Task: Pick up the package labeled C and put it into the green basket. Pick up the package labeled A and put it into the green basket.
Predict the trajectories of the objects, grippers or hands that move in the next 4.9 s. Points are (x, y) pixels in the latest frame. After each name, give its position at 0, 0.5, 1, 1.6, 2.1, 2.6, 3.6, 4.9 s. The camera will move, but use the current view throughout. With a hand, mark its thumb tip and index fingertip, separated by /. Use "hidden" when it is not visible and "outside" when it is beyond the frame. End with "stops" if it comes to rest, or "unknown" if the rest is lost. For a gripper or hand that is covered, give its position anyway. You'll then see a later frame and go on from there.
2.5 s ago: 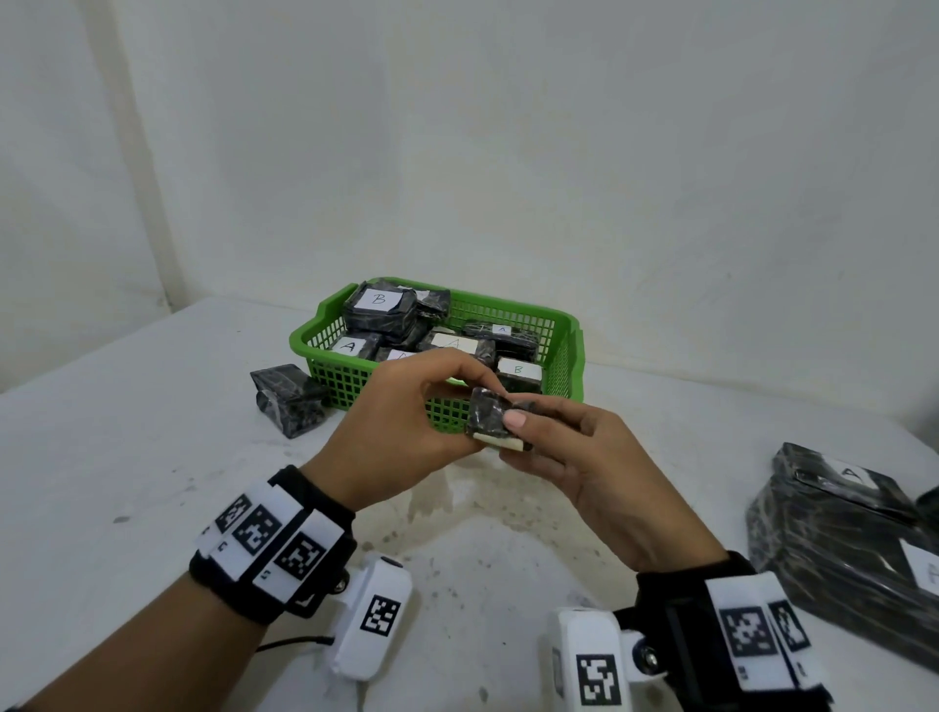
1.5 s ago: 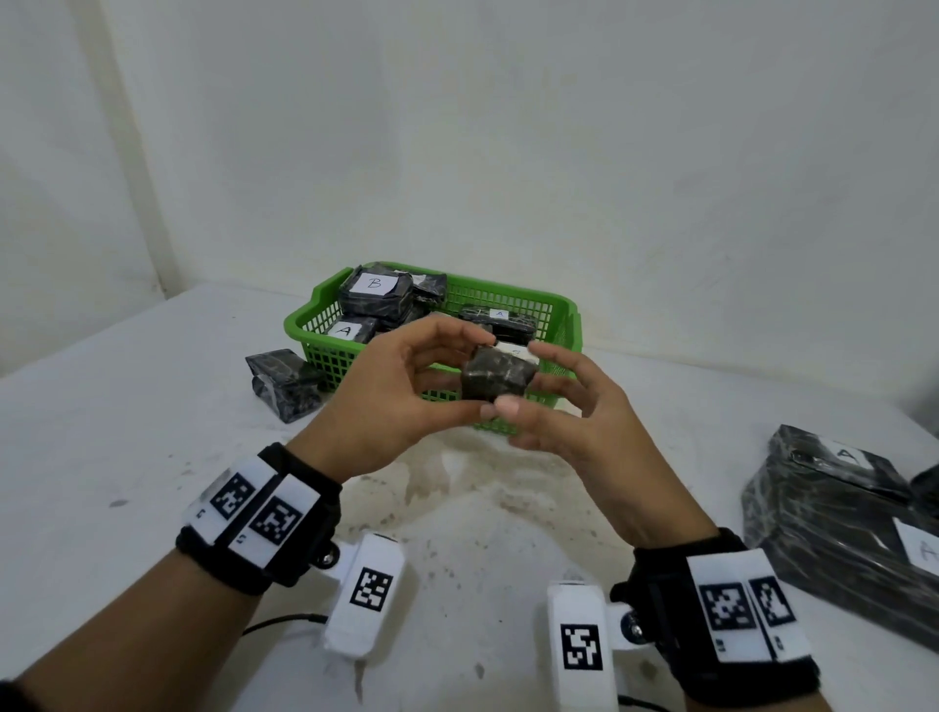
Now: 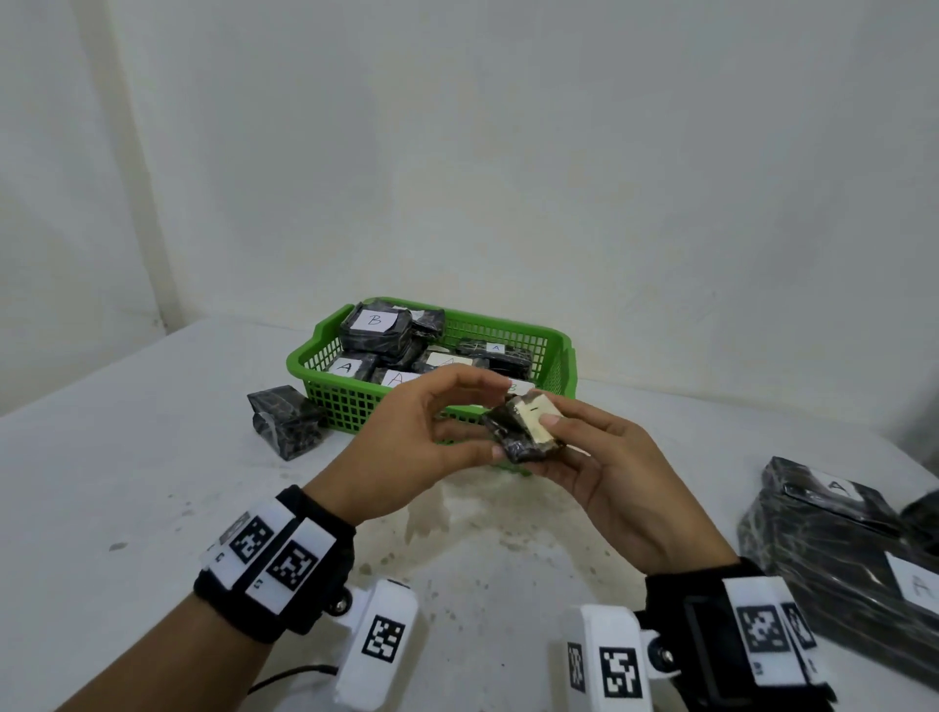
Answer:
small black wrapped package labeled C: (525, 426) (540, 384) (513, 393) hidden hidden hidden (434, 395) hidden
small black wrapped package labeled A: (286, 420) (286, 420) (286, 420) (286, 420) (286, 420) (286, 420) (317, 415) (511, 426)
left hand: (499, 452)/(503, 397) (522, 351)/(524, 355) (512, 397)/(503, 393) (495, 405)/(493, 404) (500, 394)/(499, 394) (322, 360)/(326, 344) (307, 431)/(317, 419) (493, 428)/(501, 417)
right hand: (547, 422)/(530, 401) (548, 378)/(551, 378) (520, 397)/(541, 384) (522, 398)/(532, 400) (530, 381)/(525, 372) (404, 407)/(416, 371) (313, 433)/(343, 406) (525, 446)/(531, 417)

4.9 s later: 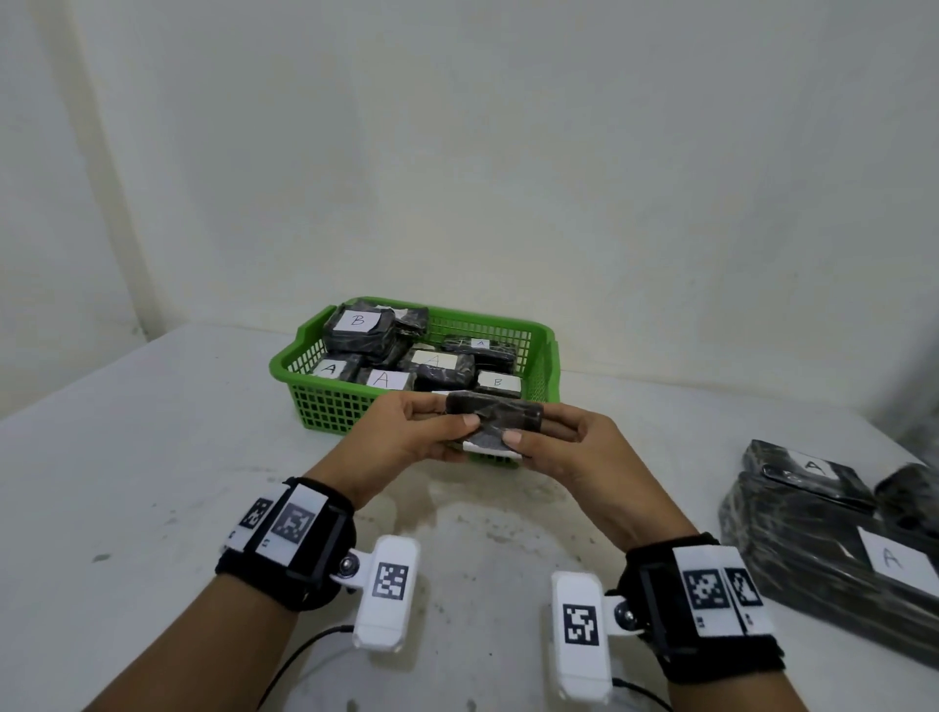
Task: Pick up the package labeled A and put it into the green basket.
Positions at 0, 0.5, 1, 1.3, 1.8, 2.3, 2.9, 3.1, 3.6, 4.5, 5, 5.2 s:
small black wrapped package labeled A: (493, 421) (493, 419) (507, 432) (506, 427) (503, 423) (504, 444) (506, 446) (491, 432) (495, 408) (497, 409) (498, 412) (505, 410)
left hand: (475, 423)/(483, 412) (473, 452)/(474, 402) (487, 454)/(491, 400) (471, 429)/(480, 398) (481, 446)/(485, 398) (495, 476)/(508, 416) (503, 475)/(514, 417) (488, 465)/(497, 401) (473, 441)/(477, 392) (475, 410)/(477, 369) (481, 431)/(481, 383) (482, 433)/(485, 382)
right hand: (507, 440)/(513, 411) (491, 454)/(511, 397) (512, 432)/(515, 407) (505, 451)/(509, 411) (510, 455)/(522, 407) (508, 448)/(503, 419) (496, 446)/(502, 420) (515, 445)/(514, 419) (514, 448)/(527, 389) (512, 435)/(520, 393) (517, 421)/(520, 383) (526, 418)/(533, 371)

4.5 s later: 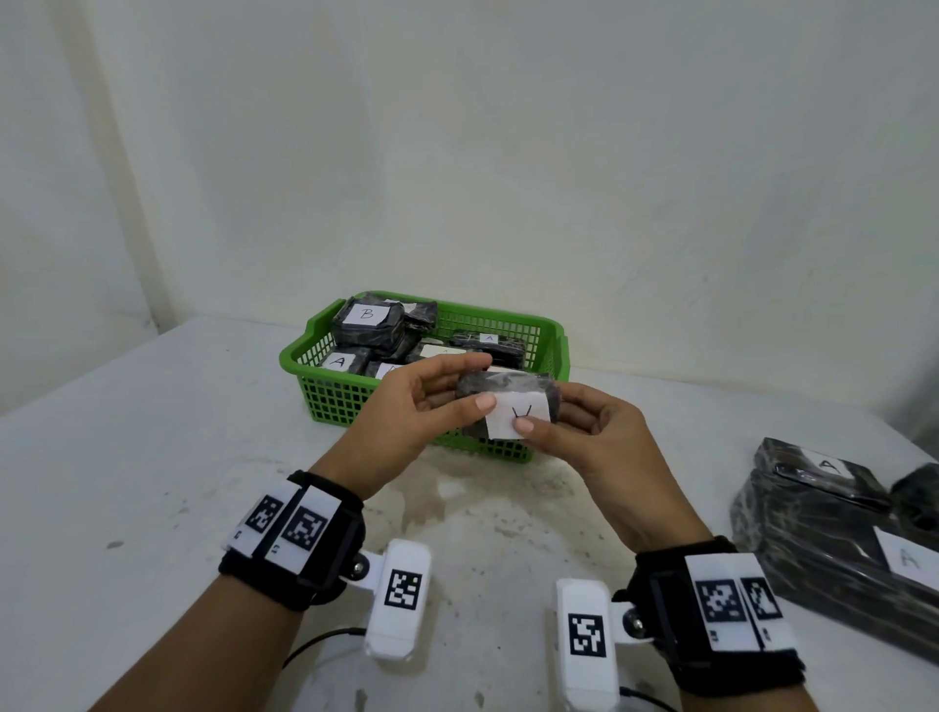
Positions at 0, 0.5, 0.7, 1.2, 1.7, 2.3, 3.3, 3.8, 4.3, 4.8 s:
left hand: (485, 403)/(487, 362) (491, 424)/(491, 376) (492, 426)/(496, 376) (512, 426)/(498, 366) (501, 417)/(500, 378) (499, 431)/(495, 372) (516, 430)/(507, 366) (514, 436)/(493, 364) (507, 428)/(491, 360) (524, 434)/(500, 370)
right hand: (522, 429)/(531, 386) (528, 414)/(531, 377) (538, 411)/(544, 364) (519, 425)/(526, 384) (521, 415)/(526, 385) (509, 434)/(524, 381) (531, 418)/(533, 387) (514, 433)/(525, 371) (525, 439)/(525, 368) (516, 424)/(527, 377)

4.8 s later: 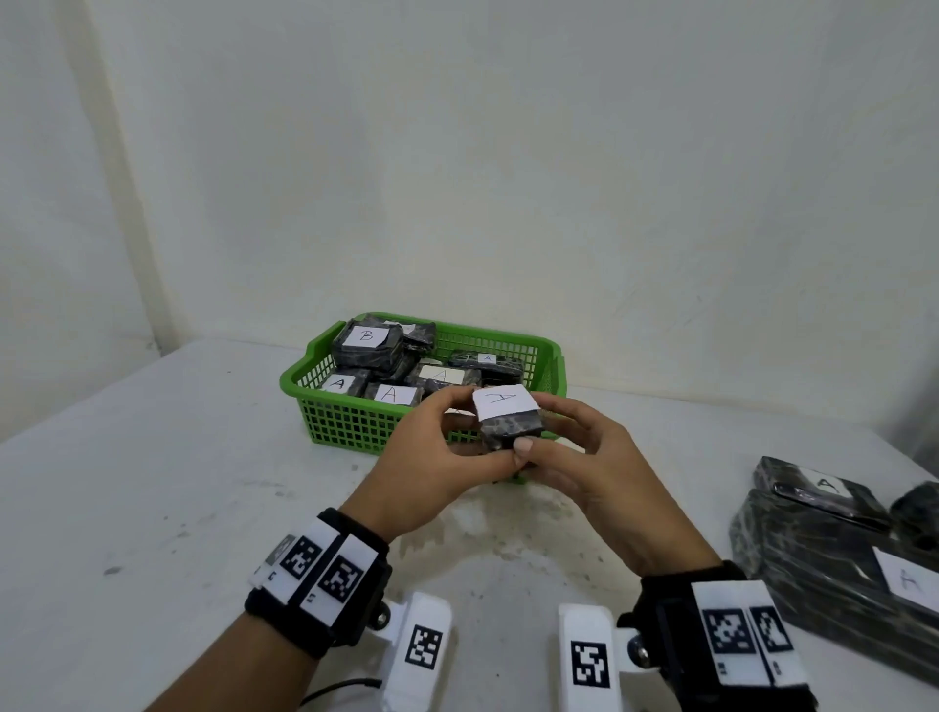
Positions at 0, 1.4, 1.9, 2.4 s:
small black wrapped package labeled A: (506, 415) (483, 324) (493, 343) (497, 347)
left hand: (521, 457)/(497, 392) (470, 311)/(461, 323) (485, 326)/(466, 339) (480, 334)/(478, 335)
right hand: (512, 446)/(523, 399) (499, 316)/(500, 318) (500, 335)/(512, 335) (506, 335)/(518, 337)

